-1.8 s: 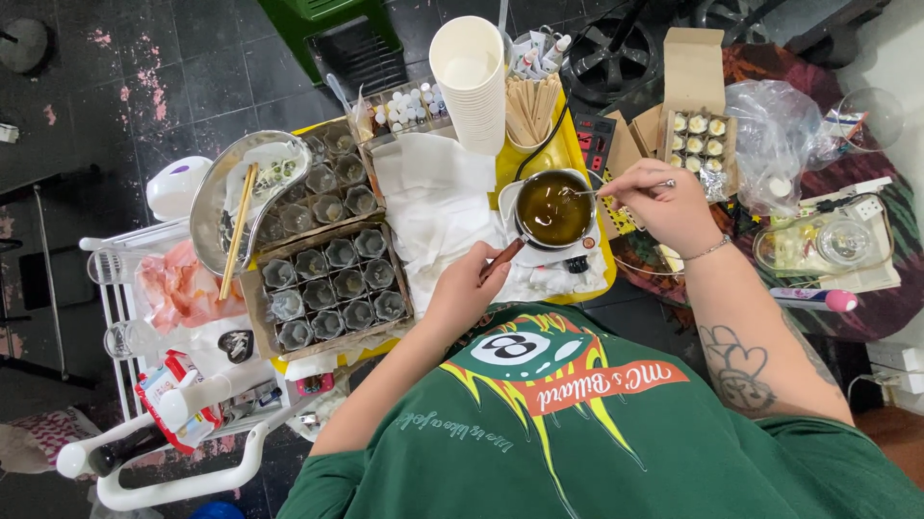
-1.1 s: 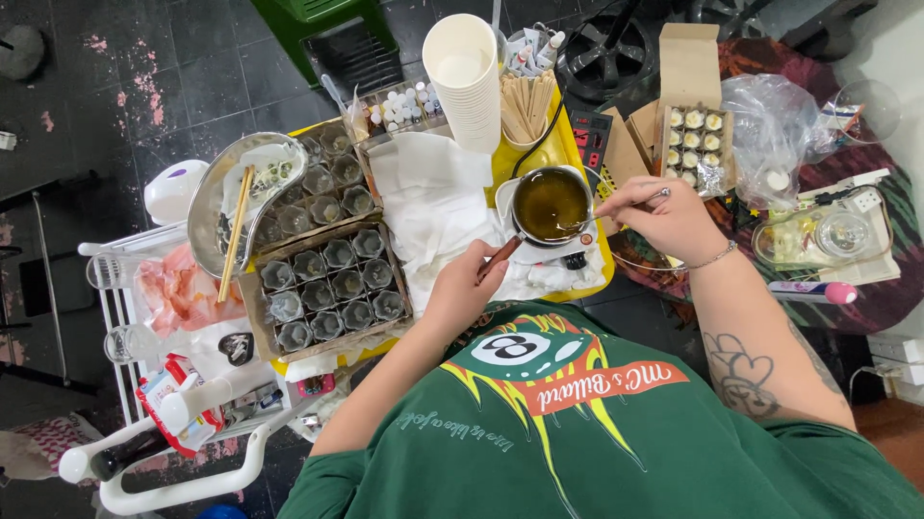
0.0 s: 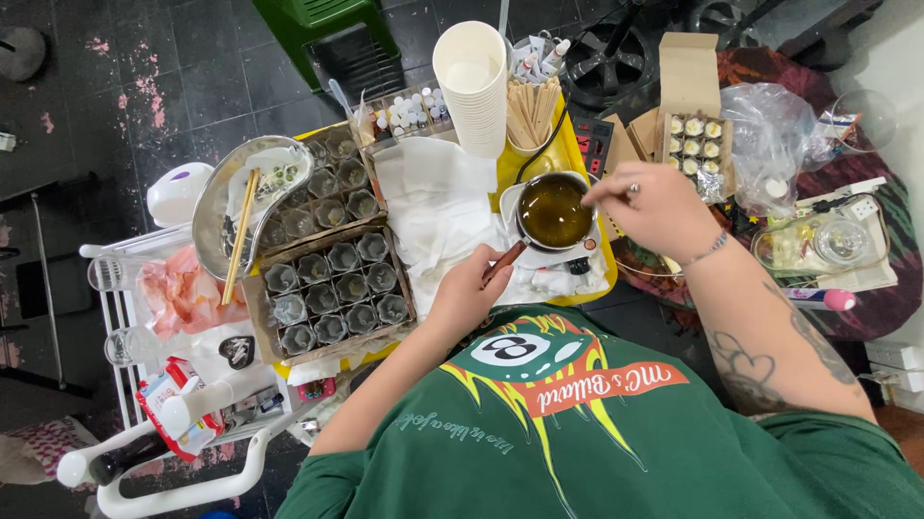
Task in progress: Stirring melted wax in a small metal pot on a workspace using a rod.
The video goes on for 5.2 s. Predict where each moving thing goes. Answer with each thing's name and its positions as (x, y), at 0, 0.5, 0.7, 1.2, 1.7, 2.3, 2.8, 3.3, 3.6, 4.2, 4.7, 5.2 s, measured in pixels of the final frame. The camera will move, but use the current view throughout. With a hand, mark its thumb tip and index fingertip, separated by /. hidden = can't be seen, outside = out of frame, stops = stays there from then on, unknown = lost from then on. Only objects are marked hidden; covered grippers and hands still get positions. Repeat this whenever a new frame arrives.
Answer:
thin metal stirring rod: (601, 200) (586, 197) (594, 209) (585, 206) (569, 213) (574, 215) (579, 226) (603, 206) (566, 217) (571, 225) (578, 230) (595, 221)
right hand: (604, 202)/(589, 202) (589, 200)/(571, 196) (605, 209)/(586, 210) (594, 207)/(574, 208) (571, 215)/(555, 216) (577, 219)/(560, 218) (580, 237)/(565, 239) (609, 214)/(593, 214) (563, 223)/(551, 225) (573, 231)/(557, 232) (581, 239)/(568, 241) (600, 222)/(587, 223)

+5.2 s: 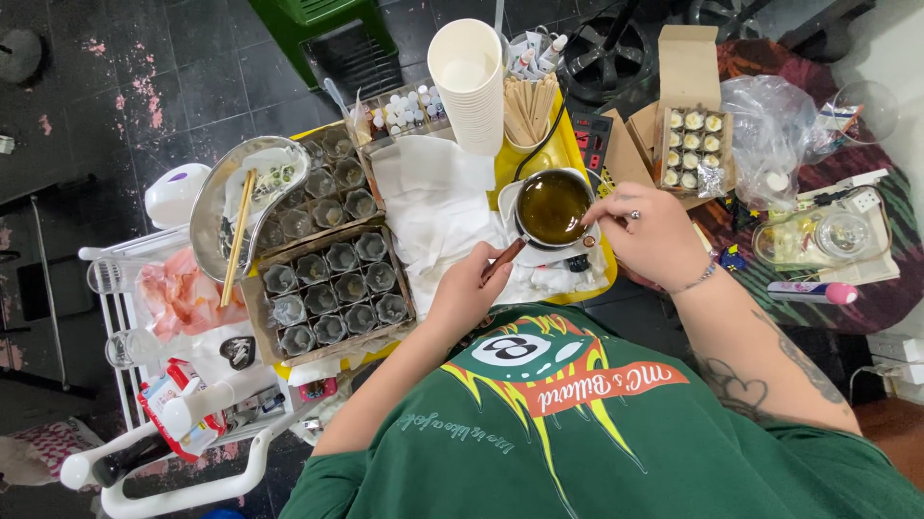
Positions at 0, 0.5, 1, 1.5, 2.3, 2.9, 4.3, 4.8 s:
thin metal stirring rod: (596, 219) (604, 209) (599, 216) (574, 217) (585, 212) (599, 210) (606, 206) (619, 198)
right hand: (601, 220)/(588, 221) (610, 211)/(594, 209) (605, 217)/(589, 213) (577, 224)/(559, 223) (589, 212)/(573, 212) (605, 212)/(589, 211) (609, 212)/(594, 209) (623, 205)/(607, 202)

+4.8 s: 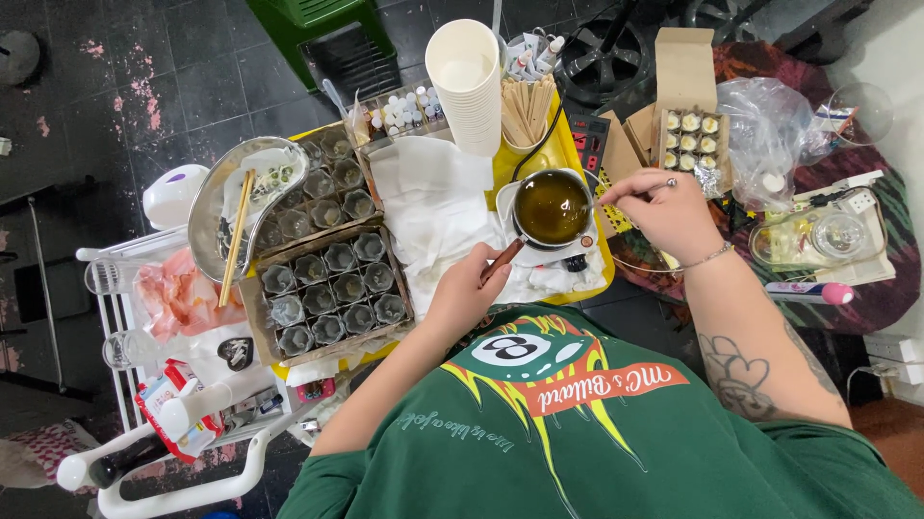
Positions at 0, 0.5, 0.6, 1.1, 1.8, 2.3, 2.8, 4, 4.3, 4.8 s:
thin metal stirring rod: (618, 198) (608, 194) (603, 191) (583, 183) (588, 194) (563, 211) (564, 210) (551, 193) (583, 206) (598, 189)
right hand: (622, 205)/(606, 202) (613, 199)/(597, 199) (610, 197)/(592, 197) (588, 185)/(574, 187) (591, 195)/(576, 195) (564, 211)/(550, 213) (564, 220)/(551, 223) (551, 193)/(538, 196) (586, 210)/(572, 214) (618, 177)/(612, 175)

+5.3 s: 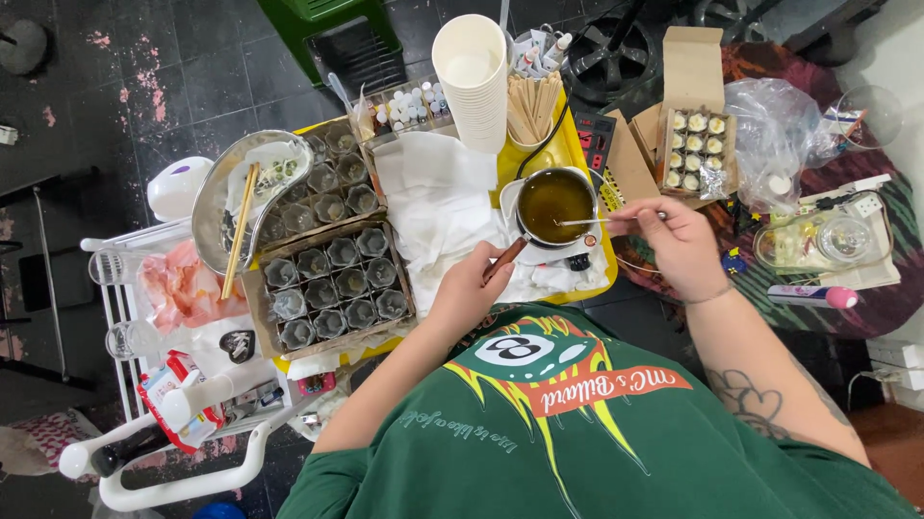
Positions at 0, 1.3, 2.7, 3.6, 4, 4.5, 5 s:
thin metal stirring rod: (609, 219) (579, 235) (587, 210) (577, 248) (592, 216) (573, 227) (563, 237)
right hand: (642, 211)/(625, 215) (582, 243)/(577, 242) (597, 230)/(592, 225) (580, 253)/(573, 248) (597, 228)/(592, 225) (581, 231)/(574, 227) (565, 247)/(558, 245)

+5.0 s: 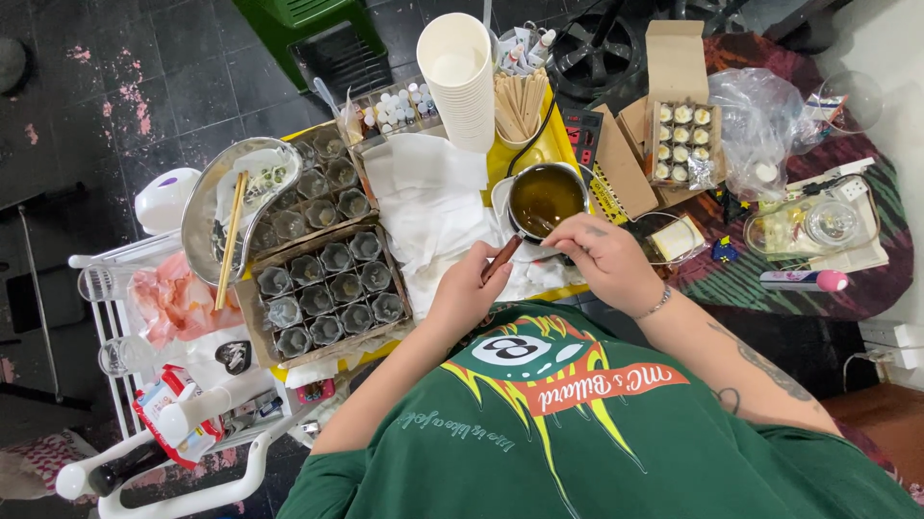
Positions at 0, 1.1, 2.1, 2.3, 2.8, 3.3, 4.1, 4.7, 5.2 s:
thin metal stirring rod: (557, 235) (629, 187) (662, 197) (657, 195) (669, 193) (640, 202) (660, 191) (649, 192) (676, 190)
right hand: (560, 245)/(553, 243) (701, 170)/(679, 174) (742, 172)/(712, 172) (743, 166)/(716, 167) (745, 166)/(726, 170) (715, 171)/(691, 176) (735, 165)/(716, 173) (737, 179)/(712, 180) (787, 179)/(756, 187)

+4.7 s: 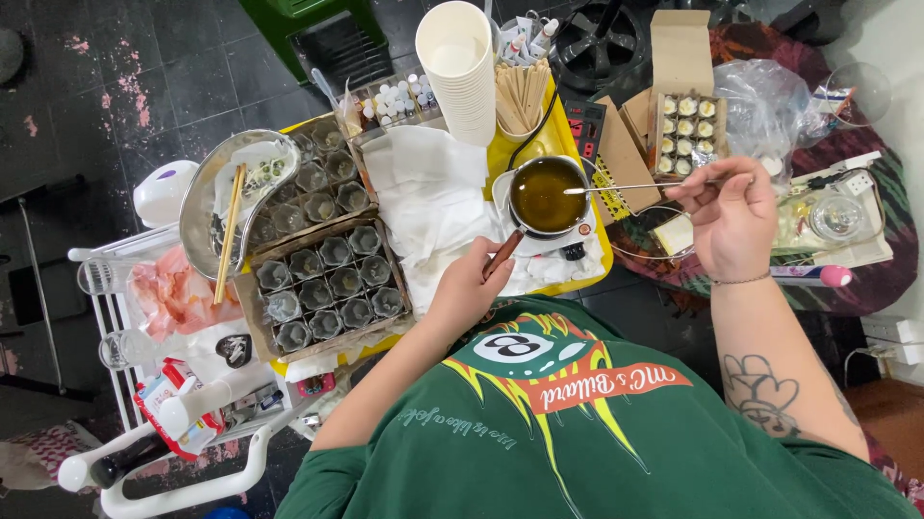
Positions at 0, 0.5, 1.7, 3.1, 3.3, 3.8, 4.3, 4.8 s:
thin metal stirring rod: (653, 186) (680, 184) (633, 194) (669, 186) (668, 185) (657, 187) (689, 187) (658, 169)
left hand: (511, 265)/(500, 256) (511, 266)/(500, 256) (511, 265)/(498, 254) (512, 265)/(500, 256) (514, 264)/(501, 255) (513, 264)/(500, 253) (517, 266)/(503, 256) (526, 283)/(498, 250)
right hand: (744, 173)/(718, 173) (795, 172)/(763, 180) (732, 178)/(697, 178) (769, 158)/(737, 171) (772, 157)/(739, 170) (762, 171)/(732, 178) (802, 175)/(768, 186) (774, 135)/(738, 152)

